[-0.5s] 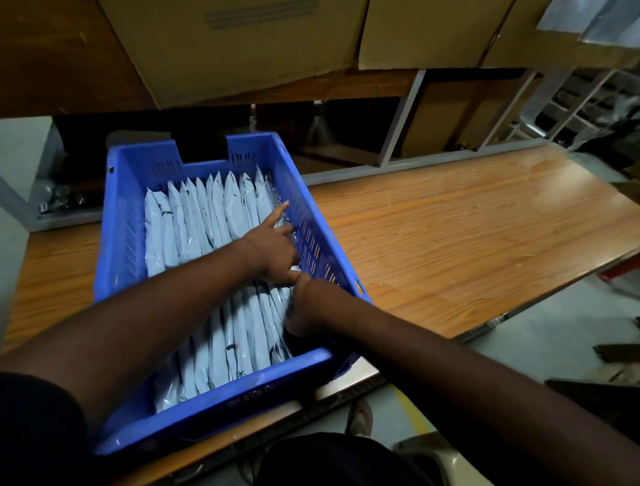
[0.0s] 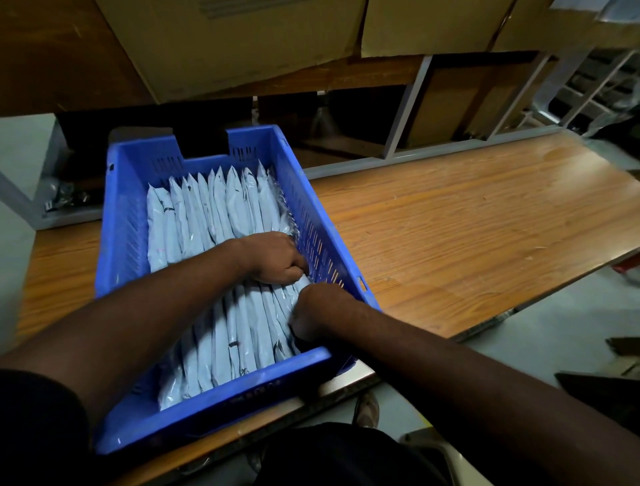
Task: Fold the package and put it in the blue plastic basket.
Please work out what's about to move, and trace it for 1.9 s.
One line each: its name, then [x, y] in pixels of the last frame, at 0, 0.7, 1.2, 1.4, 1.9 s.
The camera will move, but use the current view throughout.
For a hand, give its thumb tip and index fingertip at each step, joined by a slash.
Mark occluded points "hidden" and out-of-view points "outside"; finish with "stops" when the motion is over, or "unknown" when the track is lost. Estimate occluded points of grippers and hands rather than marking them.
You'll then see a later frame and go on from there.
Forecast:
blue plastic basket: [228, 283] [228, 283] [228, 283] [228, 283] [244, 274]
grey plastic mailer package: [293, 299] [306, 299] stops
left hand: [298, 270]/[301, 275] [231, 218]/[211, 187] [223, 230]/[189, 210] [214, 230]/[183, 206] [124, 253]/[120, 229]
right hand: [293, 324]/[302, 314] [259, 244]/[262, 212] [252, 242]/[265, 217] [246, 236]/[254, 195] [302, 211]/[288, 187]

